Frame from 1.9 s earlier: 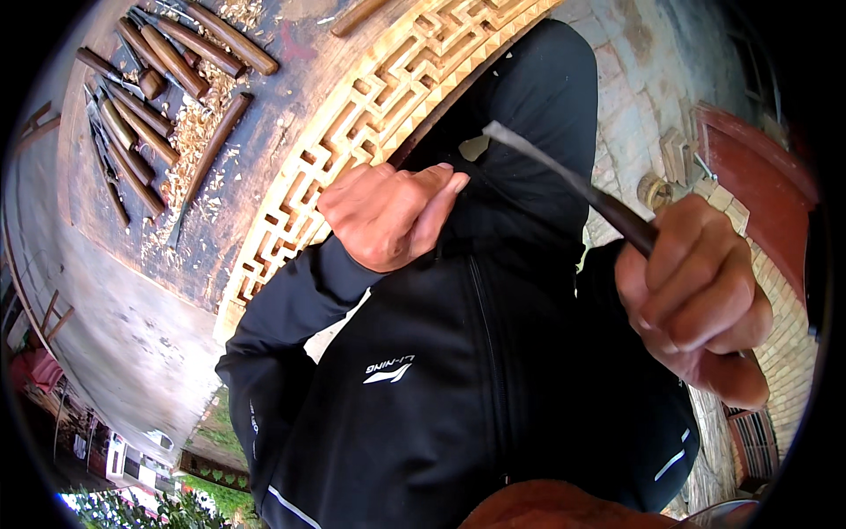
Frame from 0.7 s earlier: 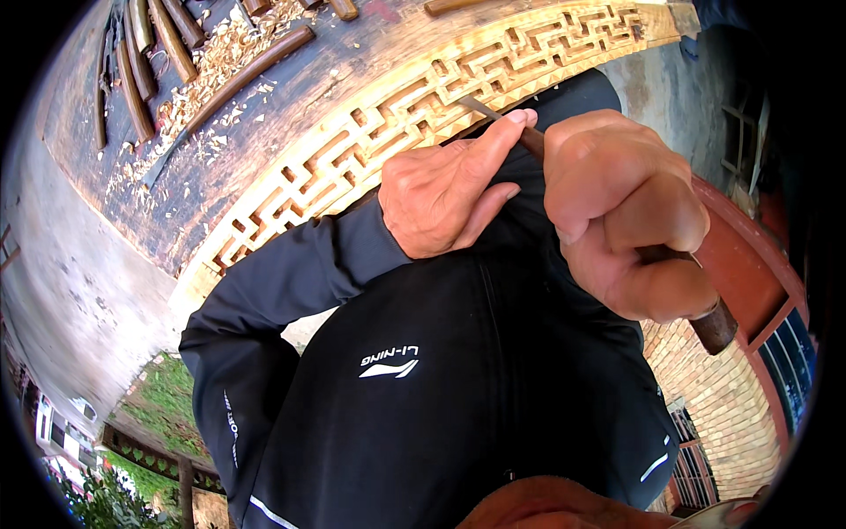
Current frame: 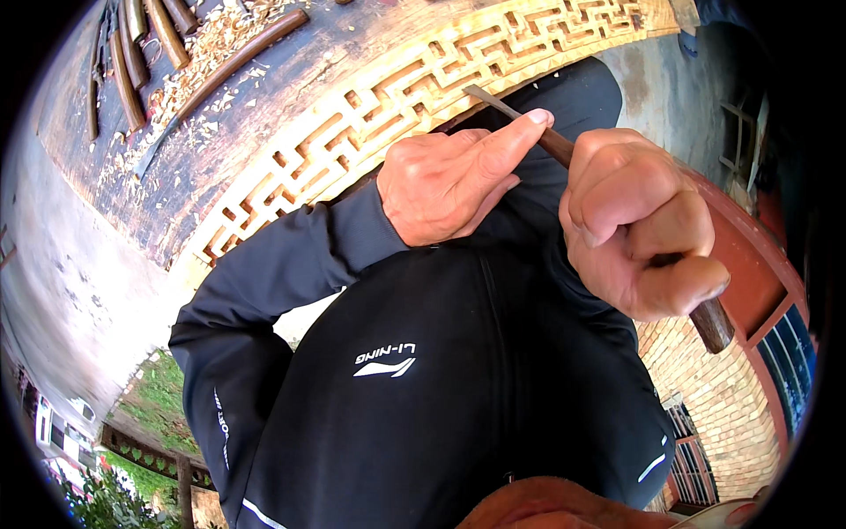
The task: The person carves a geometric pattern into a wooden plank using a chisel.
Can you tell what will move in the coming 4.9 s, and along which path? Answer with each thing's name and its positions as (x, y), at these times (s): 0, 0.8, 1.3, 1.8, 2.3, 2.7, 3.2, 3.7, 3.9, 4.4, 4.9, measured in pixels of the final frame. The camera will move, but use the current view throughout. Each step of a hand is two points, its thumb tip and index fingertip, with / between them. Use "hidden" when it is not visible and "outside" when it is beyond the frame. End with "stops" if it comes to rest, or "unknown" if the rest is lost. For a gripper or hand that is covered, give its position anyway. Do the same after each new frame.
wooden-handled flat chisel: (558, 147) (554, 130) (538, 98) (556, 129) (540, 98) (549, 122) (546, 122) (529, 107) (538, 117) (536, 119) (525, 119)
left hand: (505, 183)/(530, 113) (500, 179)/(532, 100) (505, 177)/(533, 74) (500, 188)/(534, 102) (504, 180)/(530, 78) (507, 190)/(529, 96) (506, 175)/(525, 96) (504, 170)/(520, 83) (503, 175)/(523, 96) (503, 170)/(518, 93) (508, 173)/(515, 100)
right hand: (716, 310)/(628, 243) (727, 305)/(629, 226) (728, 143)/(632, 166) (723, 289)/(627, 224) (723, 137)/(632, 162) (713, 175)/(630, 205) (722, 198)/(628, 207) (670, 142)/(606, 179) (696, 185)/(619, 195) (708, 188)/(621, 195) (667, 194)/(605, 199)

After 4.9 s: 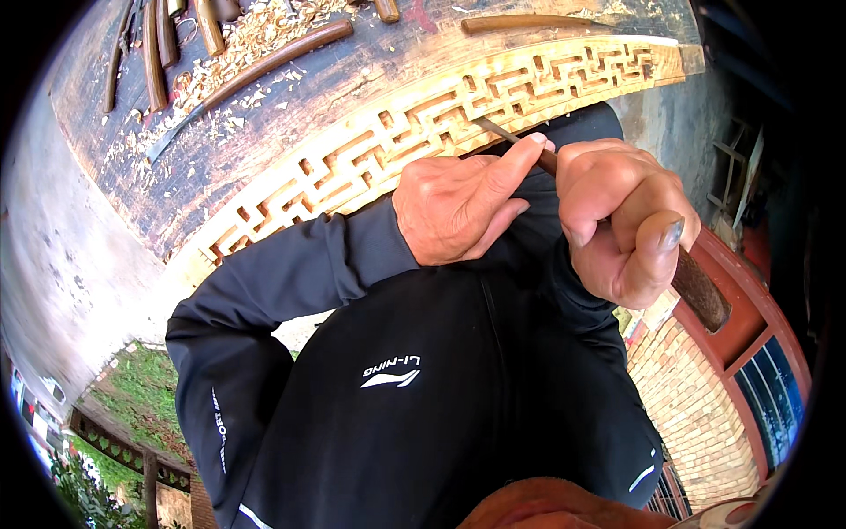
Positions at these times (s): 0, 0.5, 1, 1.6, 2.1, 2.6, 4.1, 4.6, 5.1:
wooden-handled flat chisel: (549, 161) (553, 167) (566, 189) (559, 147) (627, 240) (639, 234) (626, 225) (600, 230) (596, 221)
left hand: (518, 205)/(538, 140) (518, 203)/(536, 140) (511, 204)/(545, 153) (517, 208)/(549, 124) (504, 229)/(545, 217) (424, 200)/(455, 184) (513, 210)/(547, 179) (538, 218)/(577, 191) (549, 229)/(572, 181)
right hand: (668, 243)/(612, 240) (687, 261)/(618, 249) (675, 314)/(613, 272) (676, 228)/(614, 222) (715, 335)/(666, 310) (691, 283)/(648, 279) (683, 357)/(646, 309) (663, 383)/(636, 321) (655, 390)/(626, 319)

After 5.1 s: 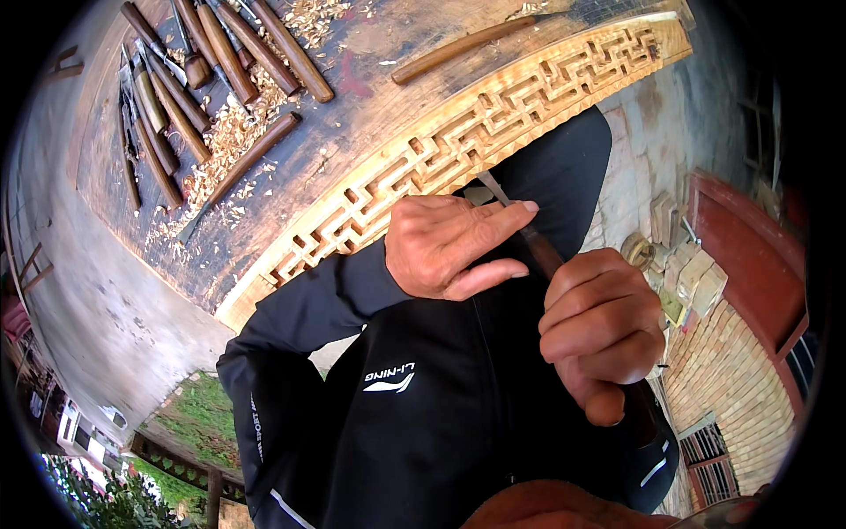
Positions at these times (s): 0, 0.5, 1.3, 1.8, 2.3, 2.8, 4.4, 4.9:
wooden-handled flat chisel: (546, 255) (518, 265) (547, 224) (548, 220) (549, 208) (545, 208) (555, 209) (541, 208)
left hand: (517, 261)/(527, 211) (495, 232)/(515, 213) (519, 249)/(536, 171) (522, 250)/(534, 164) (521, 256)/(533, 158) (519, 254)/(532, 157) (517, 260)/(535, 159) (516, 262)/(530, 158)
right hand: (589, 438)/(578, 356) (501, 448)/(524, 370) (647, 428)/(599, 321) (665, 416)/(605, 309) (683, 386)/(604, 293) (666, 382)/(596, 296) (695, 345)/(611, 301) (646, 354)/(586, 294)

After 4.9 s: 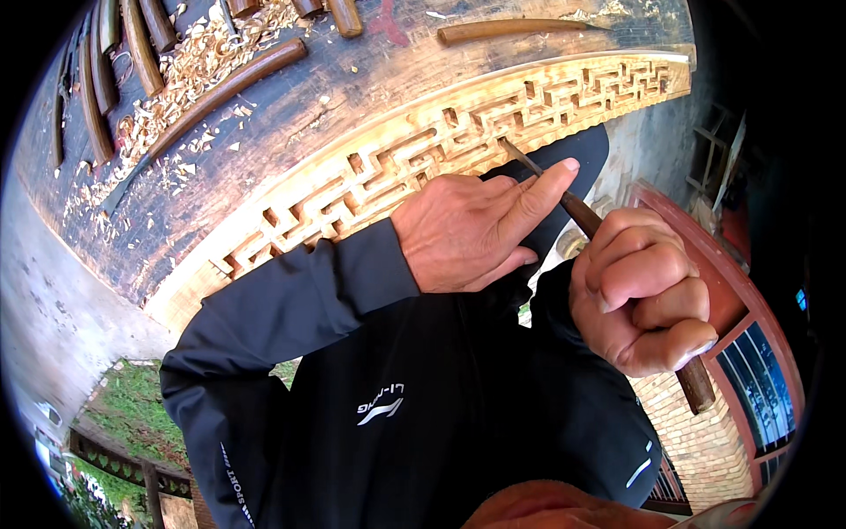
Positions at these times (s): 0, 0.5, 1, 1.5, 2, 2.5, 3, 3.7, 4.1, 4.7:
wooden-handled flat chisel: (584, 218) (582, 203) (554, 273) (523, 260) (525, 245) (548, 234) (565, 213) (617, 242) (617, 214) (611, 201)
left hand: (514, 260)/(564, 162) (508, 253)/(556, 149) (516, 267)/(545, 209) (517, 260)/(532, 207) (501, 229)/(533, 198) (504, 242)/(550, 180) (524, 247)/(569, 150) (558, 253)/(601, 198) (551, 222)/(583, 165) (544, 204)/(579, 155)
right hand: (701, 369)/(637, 312) (716, 318)/(640, 289) (583, 451)/(573, 373) (500, 437)/(533, 366) (497, 428)/(530, 353) (537, 408)/(566, 344) (601, 329)/(595, 309) (672, 413)/(658, 361) (715, 389)/(684, 321) (738, 356)/(666, 295)

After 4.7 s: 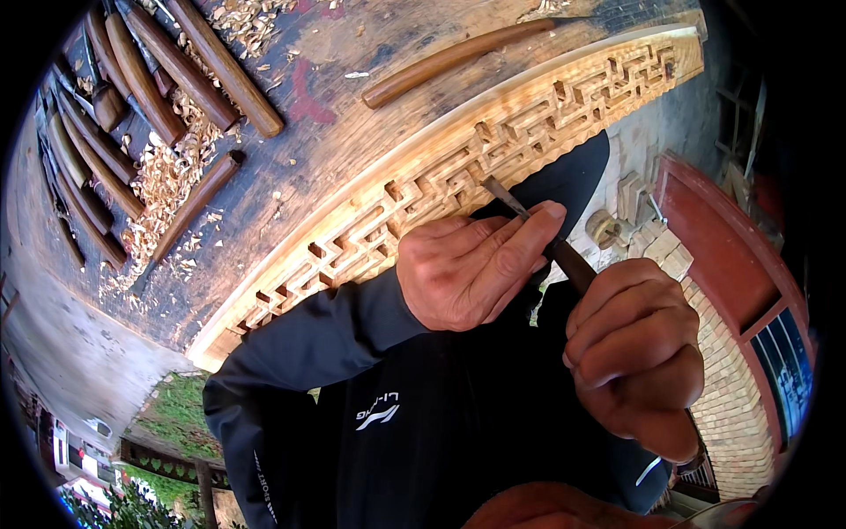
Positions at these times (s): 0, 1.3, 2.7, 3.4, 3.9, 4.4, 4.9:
wooden-handled flat chisel: (575, 267) (542, 315) (546, 288) (517, 282) (501, 319) (523, 309) (504, 295)
left hand: (520, 248)/(551, 200) (485, 263)/(535, 250) (478, 241)/(520, 226) (485, 245)/(504, 229) (470, 256)/(504, 252) (474, 256)/(523, 247) (476, 252)/(508, 237)
right hand: (673, 472)/(614, 386) (547, 481)/(556, 424) (639, 453)/(585, 390) (542, 492)/(523, 394) (478, 494)/(495, 418) (525, 479)/(533, 400) (493, 485)/(501, 402)

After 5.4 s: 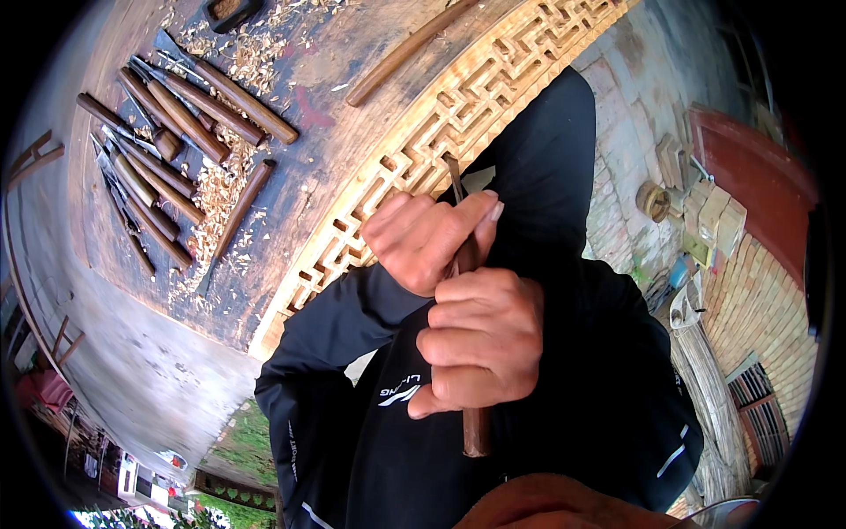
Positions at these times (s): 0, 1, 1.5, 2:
wooden-handled flat chisel: (467, 257) (479, 213) (556, 201) (537, 214)
left hand: (482, 198)/(485, 194) (499, 209)/(483, 165) (507, 221)/(521, 174) (494, 217)/(512, 167)
right hand: (407, 413)/(474, 357) (417, 394)/(473, 313) (719, 241)/(640, 263) (647, 359)/(589, 302)

